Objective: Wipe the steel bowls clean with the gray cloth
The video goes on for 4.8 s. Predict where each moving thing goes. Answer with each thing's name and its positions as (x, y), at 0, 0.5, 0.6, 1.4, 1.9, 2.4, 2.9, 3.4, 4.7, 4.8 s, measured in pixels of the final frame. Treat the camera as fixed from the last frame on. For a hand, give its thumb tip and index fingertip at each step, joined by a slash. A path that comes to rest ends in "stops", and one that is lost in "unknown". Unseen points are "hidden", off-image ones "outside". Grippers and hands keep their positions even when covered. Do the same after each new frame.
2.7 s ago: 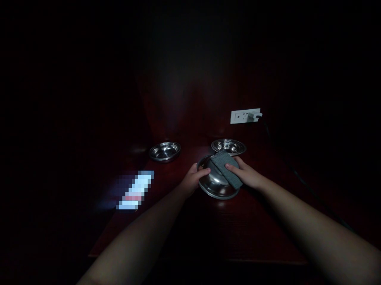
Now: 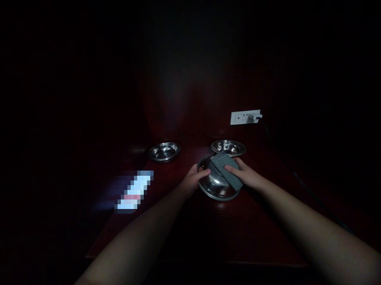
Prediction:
left hand: (212, 171)/(212, 165) (212, 171)/(212, 165) (212, 171)/(212, 165) (212, 171)/(212, 165) (212, 171)/(213, 165) (212, 171)/(213, 165) (212, 171)/(213, 165) (206, 166)/(207, 162) (204, 165)/(212, 166) (200, 162)/(211, 164)
right hand: (224, 166)/(225, 160) (223, 169)/(226, 161) (223, 170)/(225, 161) (223, 167)/(225, 161) (226, 163)/(225, 162) (226, 163)/(225, 161) (225, 163)/(225, 161) (228, 158)/(230, 158) (225, 164)/(226, 160) (226, 162)/(227, 159)

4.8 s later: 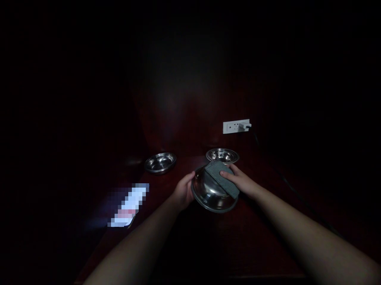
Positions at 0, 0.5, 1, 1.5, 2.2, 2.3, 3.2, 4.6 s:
steel bowl: (215, 189) (216, 182) (215, 183) (215, 184) (215, 189) (214, 189) (215, 189) (214, 178)
gray cloth: (223, 178) (223, 173) (222, 174) (221, 173) (222, 176) (221, 176) (221, 176) (223, 170)
left hand: (195, 172)/(206, 174) (201, 177)/(207, 173) (198, 175)/(208, 175) (196, 174)/(207, 175) (197, 174)/(209, 176) (198, 175)/(208, 176) (201, 178)/(204, 174) (210, 187)/(204, 169)
right hand: (220, 171)/(221, 168) (221, 168)/(232, 166) (222, 170)/(227, 169) (221, 171)/(220, 166) (221, 171)/(218, 169) (220, 172)/(218, 169) (220, 172)/(218, 168) (223, 166)/(224, 159)

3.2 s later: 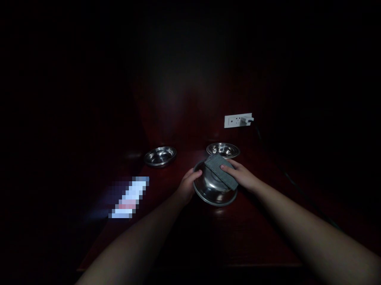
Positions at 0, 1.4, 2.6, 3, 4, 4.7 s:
steel bowl: (215, 183) (215, 171) (214, 173) stops
left hand: (202, 172)/(205, 168) (211, 180)/(205, 163) (210, 178)/(205, 164) (209, 178)/(204, 165) (207, 177)/(203, 165) (204, 174)/(203, 165)
right hand: (220, 166)/(218, 162) (225, 160)/(225, 153) (223, 163)/(226, 157) (223, 163)/(226, 157) stops

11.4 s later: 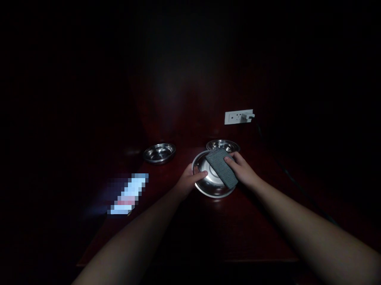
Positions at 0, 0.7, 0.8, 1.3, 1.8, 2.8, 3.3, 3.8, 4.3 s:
left hand: (209, 173)/(207, 164) (207, 173)/(207, 163) (206, 170)/(205, 164) stops

